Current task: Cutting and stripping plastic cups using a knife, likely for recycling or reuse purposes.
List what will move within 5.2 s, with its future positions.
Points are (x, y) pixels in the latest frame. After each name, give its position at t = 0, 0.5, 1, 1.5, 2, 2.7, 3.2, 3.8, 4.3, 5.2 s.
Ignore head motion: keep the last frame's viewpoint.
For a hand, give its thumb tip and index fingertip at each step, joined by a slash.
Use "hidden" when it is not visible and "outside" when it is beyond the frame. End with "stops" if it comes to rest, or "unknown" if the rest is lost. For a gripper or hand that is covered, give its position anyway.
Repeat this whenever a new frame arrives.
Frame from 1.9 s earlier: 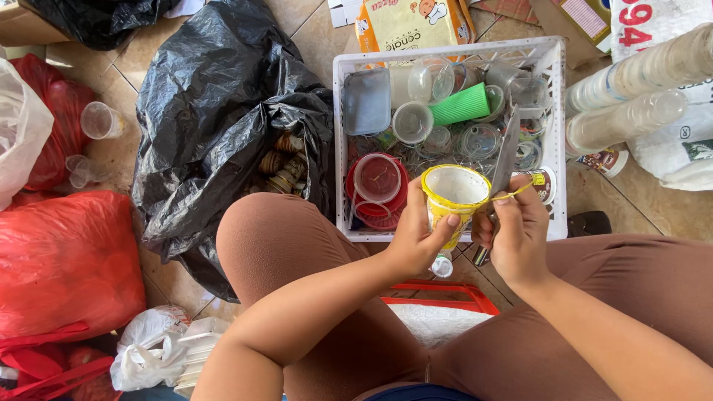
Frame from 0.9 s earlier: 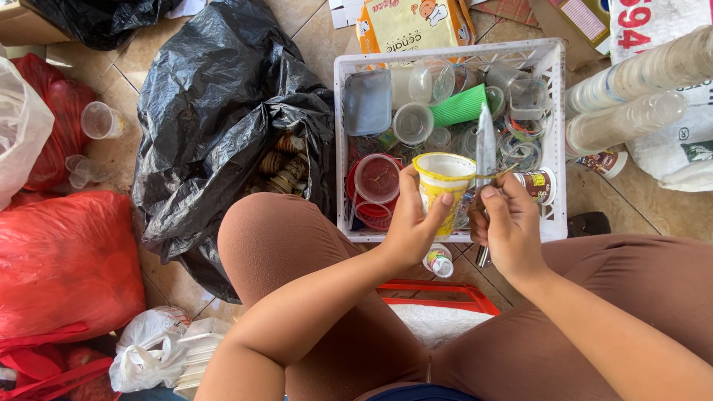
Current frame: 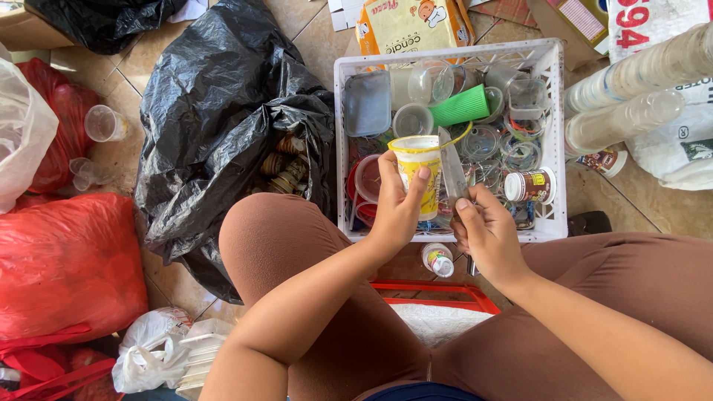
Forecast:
yellow plastic cup: (419, 172) (426, 175) (448, 190) (440, 180) (447, 184) (440, 175) (425, 165) (434, 183) (449, 183) (459, 196)
metal knife: (457, 194) (471, 182) (495, 175) (481, 188) (489, 180) (479, 188) (468, 192) (476, 186) (493, 178) (506, 170)
left hand: (423, 170)/(409, 152) (418, 179)/(404, 148) (445, 203)/(428, 159) (441, 196)/(423, 150) (453, 202)/(430, 151) (449, 192)/(417, 145) (446, 186)/(401, 139) (425, 173)/(429, 139) (441, 188)/(443, 152) (452, 193)/(459, 168)
right hand: (464, 199)/(455, 210) (476, 189)/(469, 203) (497, 181)/(492, 193) (484, 194)/(477, 202) (491, 189)/(482, 199) (480, 197)/(472, 208) (471, 198)/(468, 211) (480, 187)/(474, 197) (493, 177)/(489, 189) (505, 170)/(499, 182)

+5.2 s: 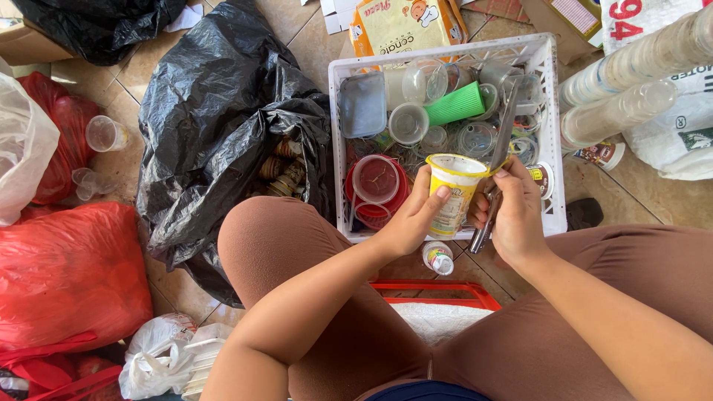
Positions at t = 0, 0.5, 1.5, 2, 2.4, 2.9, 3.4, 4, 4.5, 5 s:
yellow plastic cup: (452, 193) (442, 185) (439, 178) (432, 171) (416, 163) (442, 175) (432, 173) (428, 166) (427, 165) (434, 175)
metal knife: (498, 165) (479, 176) (482, 172) (473, 185) (458, 191) (484, 176) (474, 185) (471, 179) (473, 180) (479, 177)
left hand: (445, 191)/(452, 165) (432, 180)/(437, 157) (436, 182)/(427, 150) (434, 188)/(414, 148) (420, 176)/(401, 141) (446, 193)/(419, 153) (438, 189)/(412, 152) (440, 180)/(408, 143) (443, 188)/(404, 143) (434, 181)/(418, 138)
right hand: (497, 166)/(492, 178) (480, 180)/(472, 188) (484, 174)/(479, 186) (476, 190)/(471, 204) (464, 197)/(461, 213) (485, 180)/(476, 194) (476, 191)/(471, 207) (473, 184)/(470, 201) (476, 186)/(475, 203) (482, 182)/(477, 198)

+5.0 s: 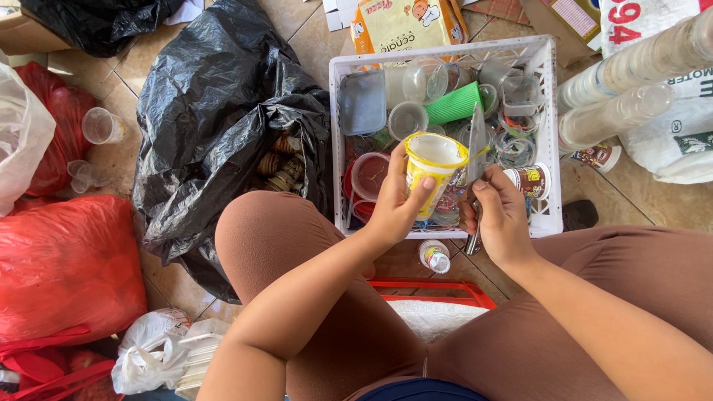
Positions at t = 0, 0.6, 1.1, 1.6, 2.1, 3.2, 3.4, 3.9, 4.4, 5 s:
yellow plastic cup: (431, 170) (440, 172) (418, 161) (432, 168) (432, 169) (439, 172) (434, 168) (411, 153) (431, 159) (442, 173)
metal knife: (476, 174) (481, 170) (462, 180) (473, 175) (471, 175) (480, 174) (475, 176) (458, 184) (499, 156) (485, 167)
left hand: (432, 176)/(417, 135) (443, 189)/(430, 147) (421, 171)/(415, 138) (436, 176)/(427, 141) (438, 179)/(424, 143) (451, 184)/(424, 147) (447, 178)/(419, 144) (426, 160)/(394, 128) (446, 187)/(415, 137) (457, 198)/(425, 149)
right hand: (478, 178)/(473, 194) (481, 179)/(478, 189) (465, 188)/(459, 199) (477, 178)/(466, 189) (475, 181)/(466, 193) (484, 171)/(480, 184) (478, 175)/(474, 188) (460, 188)/(452, 197) (506, 166)/(494, 171) (483, 179)/(466, 190)

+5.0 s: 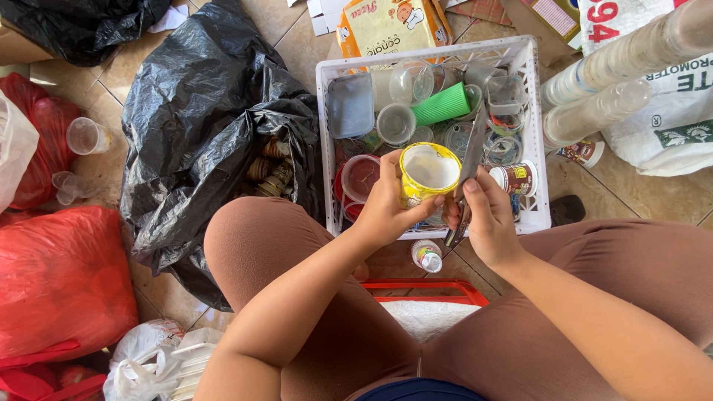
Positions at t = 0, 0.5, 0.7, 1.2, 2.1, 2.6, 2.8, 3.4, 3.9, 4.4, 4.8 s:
yellow plastic cup: (428, 176) (423, 173) (424, 175) (431, 179) (421, 170) (426, 180) (430, 180) (421, 170) (432, 181) (425, 183) (413, 178)
metal knife: (469, 169) (464, 173) (473, 169) (475, 167) (458, 178) (461, 178) (469, 172) (455, 181) (471, 170) (465, 174) (452, 179)
left hand: (443, 200)/(410, 153) (427, 187)/(416, 149) (426, 188)/(418, 150) (436, 193)/(422, 154) (428, 182)/(413, 148) (433, 183)/(421, 160) (440, 188)/(423, 161) (433, 176)/(412, 146) (446, 192)/(417, 156) (442, 193)/(406, 157) (431, 184)/(395, 152)
right hand: (468, 181)/(452, 193) (466, 183)/(447, 199) (475, 179)/(456, 193) (479, 174)/(458, 186) (459, 183)/(445, 205) (462, 178)/(453, 203) (470, 171)/(460, 194) (456, 184)/(446, 207) (472, 173)/(455, 189) (467, 178)/(450, 196) (453, 181)/(446, 206)

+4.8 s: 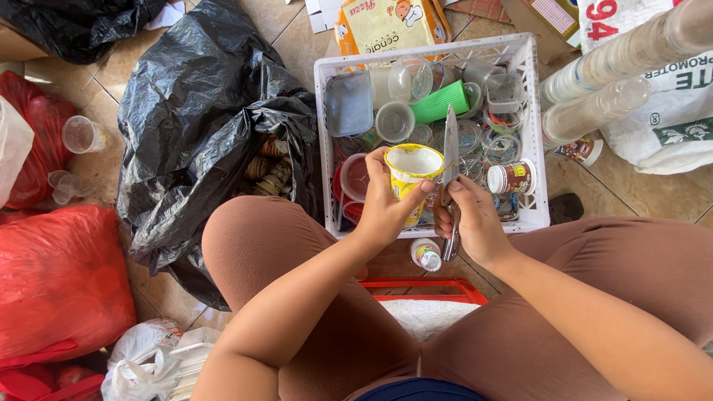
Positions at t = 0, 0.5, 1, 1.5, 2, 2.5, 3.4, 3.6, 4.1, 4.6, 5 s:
yellow plastic cup: (412, 177) (408, 178) (433, 189) (417, 179) (428, 183) (418, 173) (429, 175) (424, 172) (415, 172) (425, 179) (432, 184)
metal knife: (451, 178) (446, 183) (476, 174) (451, 185) (471, 171) (458, 181) (470, 168) (465, 172) (456, 180) (463, 174) (473, 170)
left hand: (431, 183)/(394, 151) (421, 179)/(392, 150) (442, 204)/(418, 162) (434, 190)/(404, 151) (428, 198)/(407, 157) (423, 187)/(394, 149) (437, 195)/(403, 154) (432, 191)/(397, 152) (423, 182)/(393, 147) (431, 190)/(400, 156) (441, 196)/(410, 158)
right hand: (452, 180)/(445, 205) (451, 186)/(444, 210) (477, 177)/(465, 196) (454, 188)/(440, 210) (470, 174)/(461, 199) (459, 179)/(453, 204) (470, 168)/(464, 193) (467, 174)/(460, 196) (457, 181)/(452, 204) (464, 175)/(454, 198) (473, 174)/(463, 196)

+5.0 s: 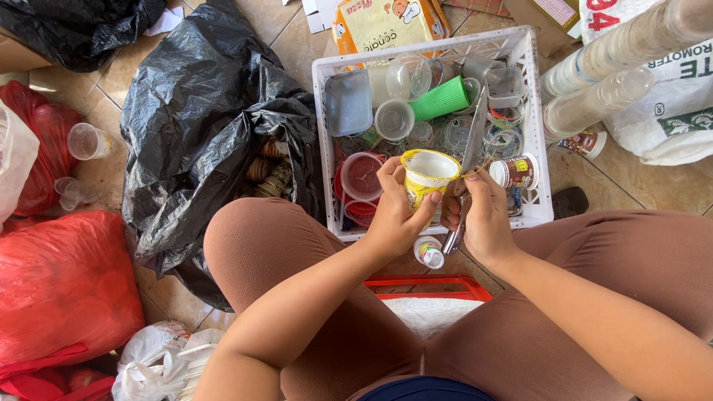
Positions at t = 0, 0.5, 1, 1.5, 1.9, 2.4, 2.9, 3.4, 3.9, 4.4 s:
yellow plastic cup: (428, 182) (415, 177) (427, 180) (420, 175) (427, 176) (423, 167) (427, 177) (416, 186) (368, 162) (340, 149)
metal knife: (469, 167) (450, 182) (464, 167) (455, 176) (480, 166) (487, 142) (484, 145) (485, 145) (450, 159) (416, 187)
left hand: (437, 193)/(406, 157) (424, 180)/(393, 152) (442, 189)/(405, 156) (436, 184)/(398, 154) (438, 193)/(402, 157) (433, 189)/(395, 149) (440, 200)/(410, 155) (432, 188)/(406, 160) (393, 165)/(361, 126) (356, 144)/(349, 126)
right hand: (469, 170)/(459, 193) (452, 179)/(447, 202) (462, 169)/(457, 191) (456, 174)/(452, 199) (480, 156)/(471, 175) (463, 165)/(475, 160) (456, 187)/(477, 165) (458, 194)/(476, 169) (462, 174)/(450, 176) (435, 207)/(416, 175)

